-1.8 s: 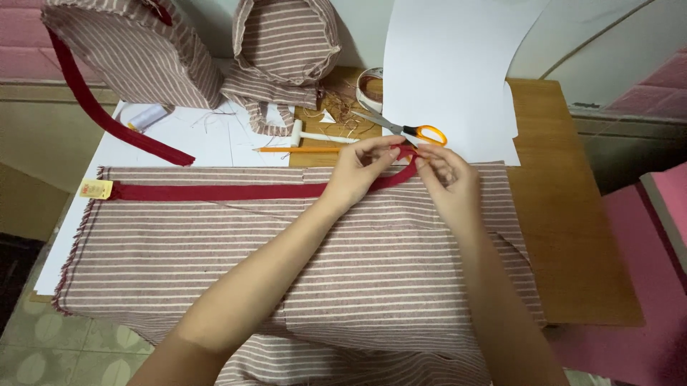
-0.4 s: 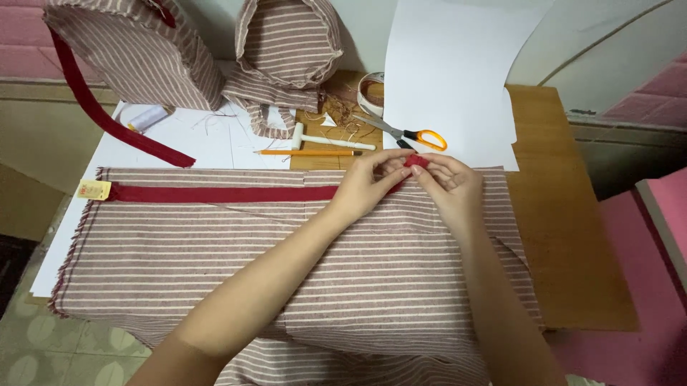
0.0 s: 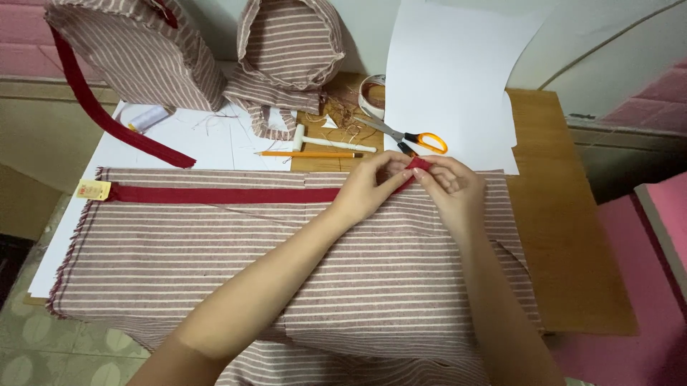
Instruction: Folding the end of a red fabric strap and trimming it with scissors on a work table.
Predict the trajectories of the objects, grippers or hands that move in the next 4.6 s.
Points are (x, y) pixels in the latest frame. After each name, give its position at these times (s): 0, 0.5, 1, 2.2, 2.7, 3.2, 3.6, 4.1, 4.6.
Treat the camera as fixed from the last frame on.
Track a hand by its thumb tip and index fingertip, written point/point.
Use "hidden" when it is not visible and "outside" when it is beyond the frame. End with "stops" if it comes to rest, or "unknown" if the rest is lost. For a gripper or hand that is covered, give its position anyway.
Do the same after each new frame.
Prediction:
left hand: (415, 174)/(419, 160) (417, 172)/(418, 149) (414, 172)/(416, 162) (413, 174)/(417, 152) (415, 174)/(417, 147) (415, 172)/(416, 144) (413, 174)/(413, 147) (415, 175)/(415, 146) (413, 178)/(414, 168)
right hand: (418, 173)/(425, 156) (419, 170)/(423, 159) (424, 171)/(421, 170) (421, 175)/(414, 167) (425, 175)/(418, 171) (417, 176)/(418, 161) (418, 177)/(420, 162) (417, 177)/(419, 163) (423, 175)/(415, 167)

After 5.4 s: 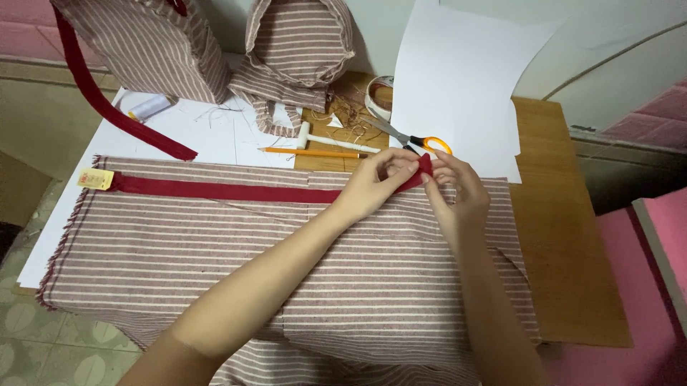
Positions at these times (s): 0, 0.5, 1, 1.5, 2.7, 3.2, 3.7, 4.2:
red fabric strap with yellow tag: (284, 194) (285, 195) (283, 195) (284, 195) (272, 198) (261, 195) (265, 196) (259, 196)
orange-handled scissors: (407, 140) (407, 140) (407, 140) (407, 140) (419, 149) (441, 96) (436, 108) (395, 140)
left hand: (416, 171)/(420, 155) (410, 179)/(414, 143) (405, 177)/(416, 142) (396, 176)/(417, 153) (372, 126)/(376, 124) (354, 122)/(355, 114) (355, 121)/(360, 130) (340, 116)/(342, 122)
right hand: (426, 178)/(439, 152) (438, 171)/(447, 160) (448, 167)/(453, 159) (446, 167)/(456, 156) (437, 173)/(437, 144) (432, 127)/(429, 112) (427, 141)/(423, 114) (404, 148)/(397, 154)

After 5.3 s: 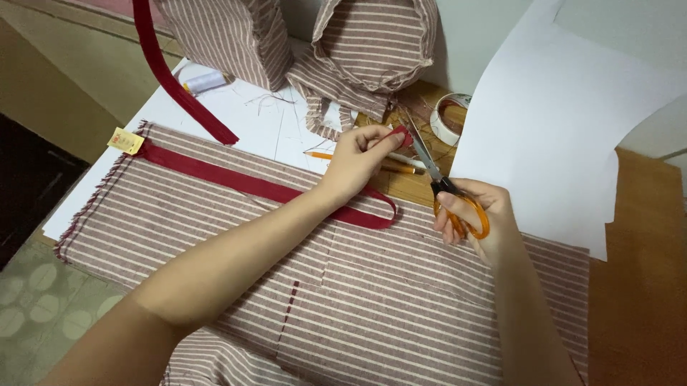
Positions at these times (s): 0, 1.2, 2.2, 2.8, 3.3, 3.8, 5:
orange-handled scissors: (438, 178) (436, 178) (433, 182) (465, 153) (442, 155) (452, 156) (447, 177)
left hand: (403, 131)/(406, 137) (401, 133)/(405, 140) (398, 133)/(403, 138) (392, 126)/(399, 130) (390, 122)/(397, 116) (396, 129)/(397, 106) (397, 122)/(404, 117)
right hand: (439, 194)/(433, 188) (440, 195)/(431, 189) (431, 201)/(432, 181) (448, 184)/(466, 146) (437, 195)/(459, 150) (451, 191)/(470, 144) (433, 191)/(446, 162)

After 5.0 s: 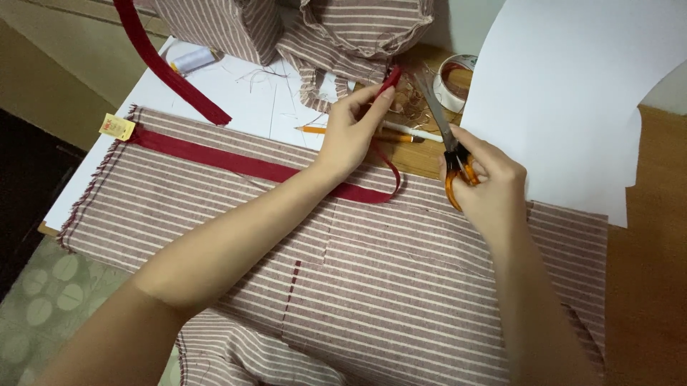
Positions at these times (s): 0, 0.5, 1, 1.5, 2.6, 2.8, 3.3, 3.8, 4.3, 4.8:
orange-handled scissors: (451, 146) (452, 145) (447, 150) (451, 147) (456, 144) (460, 147) (462, 154) (461, 155) stops
left hand: (394, 88)/(402, 83) (384, 78)/(398, 113) (379, 84)/(396, 109) (383, 83)/(399, 99) (394, 89)/(401, 85) (393, 92)/(399, 88) (396, 104)/(400, 95) (396, 103)/(401, 97) (394, 103)/(399, 96) (392, 100)/(397, 93)
right hand: (437, 162)/(449, 129) (439, 162)/(449, 128) (438, 165)/(447, 133) (436, 164)/(450, 127) (444, 166)/(461, 132) (450, 168)/(464, 137) (463, 173)/(461, 137) (460, 173)/(459, 141) (454, 174)/(456, 139) (449, 178)/(455, 141)

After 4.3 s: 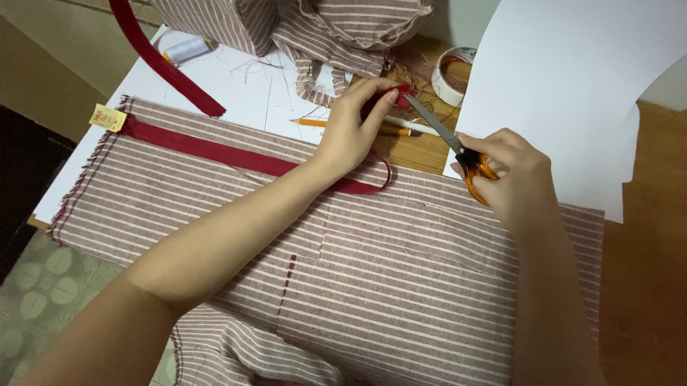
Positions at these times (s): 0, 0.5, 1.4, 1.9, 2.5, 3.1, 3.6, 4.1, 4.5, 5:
orange-handled scissors: (460, 151) (458, 152) (460, 152) (461, 152) (460, 146) (461, 139) (468, 134) (496, 139) (502, 138) (511, 135)
left hand: (395, 95)/(400, 89) (392, 92)/(398, 85) (394, 92)/(400, 89) (394, 93)/(400, 90) (393, 89)/(399, 86) (392, 89)/(402, 72) (402, 98)/(402, 80) (434, 149)/(435, 127) (438, 152)/(439, 138) (430, 134)/(437, 134)
right hand: (454, 169)/(457, 133) (449, 173)/(456, 135) (449, 173)/(457, 133) (450, 171)/(456, 134) (449, 171)/(459, 134) (449, 167)/(460, 131) (449, 164)/(473, 122) (446, 147)/(486, 136) (451, 142)/(491, 137) (462, 136)/(501, 134)

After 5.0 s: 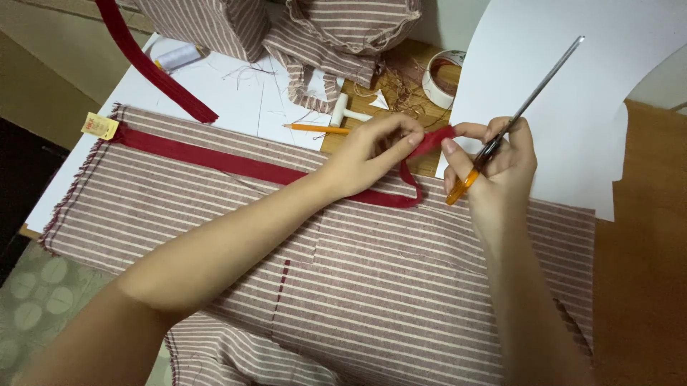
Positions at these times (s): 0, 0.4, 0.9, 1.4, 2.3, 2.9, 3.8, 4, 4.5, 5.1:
orange-handled scissors: (498, 138) (488, 138) stops
left hand: (419, 138)/(426, 138) (423, 143)/(415, 137) (419, 144)/(420, 137) (416, 134)/(422, 126) (418, 134)/(417, 113) (416, 137)/(420, 131) (420, 139)/(423, 107) (416, 135)/(423, 115) (416, 131)/(416, 117) (420, 142)/(424, 126)
right hand: (450, 140)/(489, 137) (442, 142)/(474, 139) (433, 148)/(466, 142) (433, 149)/(468, 143) (435, 148)/(471, 144) (434, 144)/(465, 147) (435, 145)/(469, 147) (433, 145)/(466, 148) stops

